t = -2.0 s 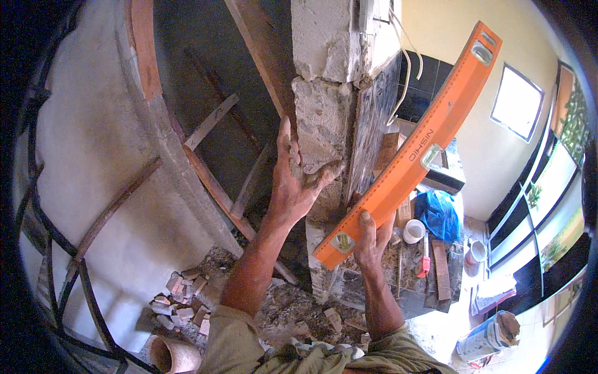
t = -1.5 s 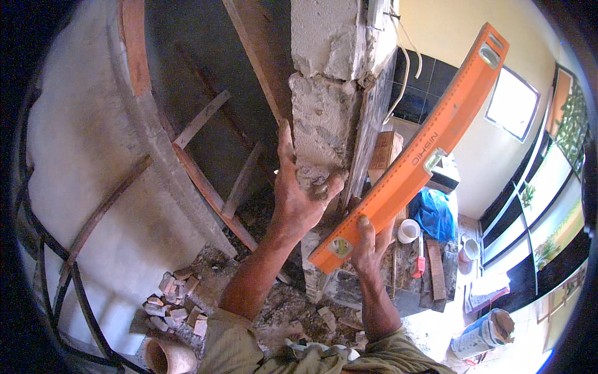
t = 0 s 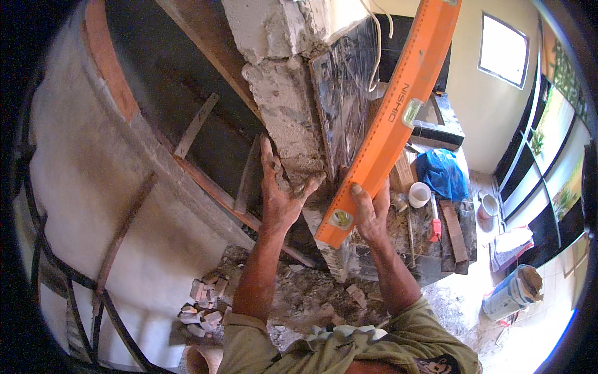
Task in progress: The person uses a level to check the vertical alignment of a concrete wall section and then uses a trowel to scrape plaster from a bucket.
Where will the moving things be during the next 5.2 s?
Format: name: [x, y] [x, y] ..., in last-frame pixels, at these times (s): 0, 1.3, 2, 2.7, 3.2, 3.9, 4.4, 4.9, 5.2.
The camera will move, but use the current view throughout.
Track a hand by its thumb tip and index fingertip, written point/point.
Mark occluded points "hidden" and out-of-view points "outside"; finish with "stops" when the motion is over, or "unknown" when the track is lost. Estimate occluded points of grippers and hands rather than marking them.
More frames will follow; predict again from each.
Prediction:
orange spirit level: [399, 110] [394, 154] [376, 131] [375, 137] [387, 135] [389, 140] [393, 139] [402, 129] [399, 145]
left hand: [320, 179]/[270, 136] [321, 178]/[282, 145] [323, 178]/[296, 146] [326, 179]/[296, 146] [330, 179]/[301, 145] stops
right hand: [361, 183]/[367, 170] [369, 212]/[376, 200] [357, 212]/[364, 199] [355, 225]/[360, 210] [356, 224]/[362, 208] [356, 223]/[358, 212] [356, 224]/[358, 212] [361, 223]/[363, 209] [361, 223]/[363, 212]

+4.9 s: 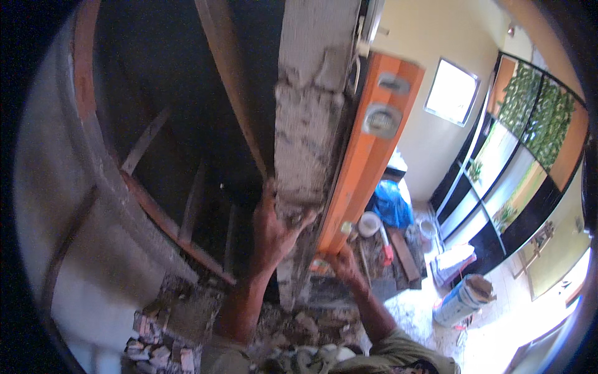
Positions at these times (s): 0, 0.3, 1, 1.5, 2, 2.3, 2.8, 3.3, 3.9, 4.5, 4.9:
orange spirit level: [364, 164] [362, 178] [329, 213] [326, 221] [332, 226] [330, 228] [338, 225] [341, 227] [337, 230] [332, 227] [327, 223]
left hand: [312, 212]/[282, 177] [308, 210]/[282, 177] [298, 207]/[281, 173] [296, 208]/[284, 175] [304, 207]/[289, 178] [302, 208]/[287, 177] [305, 209]/[286, 177] [305, 218]/[282, 179] [307, 231]/[263, 190] [308, 231]/[262, 192] [306, 221]/[260, 173]
right hand: [327, 253]/[324, 239] [327, 253]/[325, 242] [316, 272]/[317, 258] [311, 275]/[310, 266] [312, 278]/[311, 271] [311, 278]/[309, 271] [312, 279]/[310, 273] [312, 279]/[311, 273] [313, 277]/[310, 273] [313, 276]/[310, 273] [315, 276]/[310, 267]

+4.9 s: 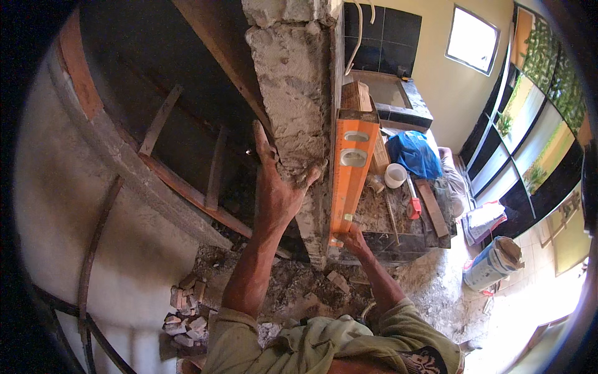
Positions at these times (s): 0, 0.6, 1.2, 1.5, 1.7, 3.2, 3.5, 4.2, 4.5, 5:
orange spirit level: [350, 176] [348, 186] [343, 182] [339, 184] [339, 180] [330, 178] [332, 172] [340, 166] [345, 157] [362, 154]
left hand: [318, 170]/[263, 126] [318, 169]/[259, 128] [316, 154]/[258, 103] [316, 157]/[255, 107] [316, 153]/[255, 104] [309, 142]/[249, 94] [314, 133]/[246, 86] [317, 129]/[251, 88] [318, 121]/[253, 76] [322, 114]/[254, 71]

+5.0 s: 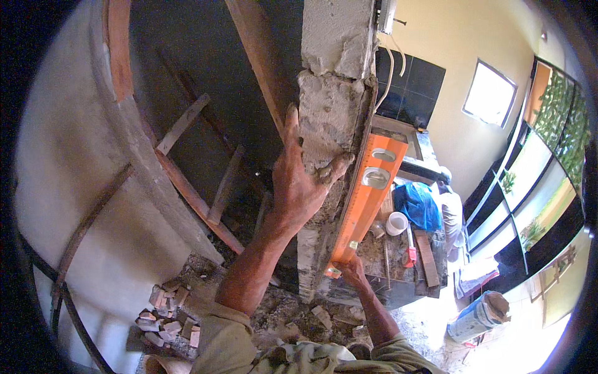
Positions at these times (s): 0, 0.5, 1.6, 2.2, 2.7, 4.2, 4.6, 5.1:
orange spirit level: [368, 197] [367, 200] [355, 202] [356, 192] [369, 181] [366, 179] [384, 157] [353, 136]
left hand: [344, 159]/[294, 107] [342, 162]/[293, 108] [340, 160]/[291, 104] [337, 153]/[293, 102] [344, 155]/[297, 106] [338, 147]/[292, 110] [332, 142]/[280, 108] [332, 145]/[277, 110]
right hand: [334, 261]/[335, 254] [333, 263]/[335, 255] [338, 259]/[332, 256] [335, 255]/[335, 247] [337, 254]/[338, 247] [343, 249]/[345, 238] [354, 229]/[358, 217] [341, 216]/[345, 204]

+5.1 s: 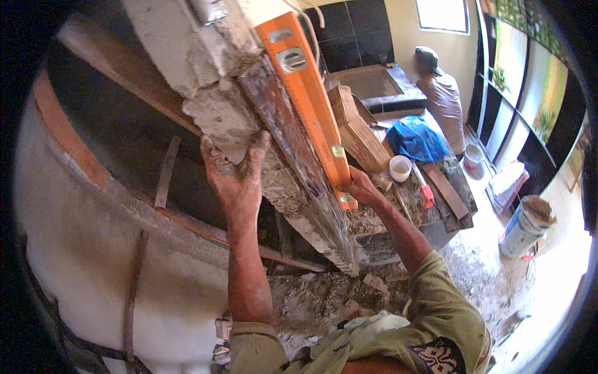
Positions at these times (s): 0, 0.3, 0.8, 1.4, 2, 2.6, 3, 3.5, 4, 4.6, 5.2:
orange spirit level: [314, 108] [325, 107] [328, 108] [327, 106] [313, 112] [315, 104] [351, 118] [344, 136] [344, 133] [332, 132] [322, 130]
left hand: [262, 140]/[207, 134] [272, 141]/[217, 132] [273, 140]/[225, 129] [271, 141]/[222, 129] [265, 140]/[213, 129] [268, 137]/[218, 125] [272, 145]/[223, 127] [302, 195]/[256, 172] [306, 194]/[261, 169] [310, 195]/[246, 170] [302, 186]/[246, 166]
right hand: [338, 187]/[338, 174] [342, 187]/[338, 172] [340, 185]/[338, 171] [340, 185]/[337, 174] [339, 185]/[335, 172] [341, 187]/[336, 172] [354, 200]/[352, 186] [350, 216]/[347, 202] [348, 214]/[346, 200] [344, 213]/[342, 199] [343, 212]/[343, 197]

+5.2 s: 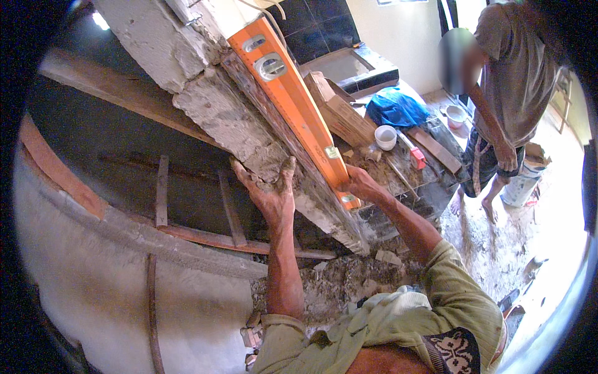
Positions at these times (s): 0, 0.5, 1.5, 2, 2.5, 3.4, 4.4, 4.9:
orange spirit level: [302, 114] [296, 119] [386, 151] [367, 162] [353, 145] [295, 92] [301, 104] [316, 132]
left hand: [293, 163]/[237, 157] [288, 164]/[230, 162] [310, 224]/[268, 225] [312, 188]/[260, 192] [313, 185]/[262, 195] [325, 184]/[269, 193] [329, 188]/[268, 191] [324, 191]/[268, 191]
right hand: [339, 188]/[336, 174] [339, 189]/[334, 173] [412, 209]/[411, 201] [396, 218]/[397, 213] [387, 203]/[383, 195] [336, 165]/[331, 154] [330, 166]/[323, 153] [341, 185]/[335, 175]

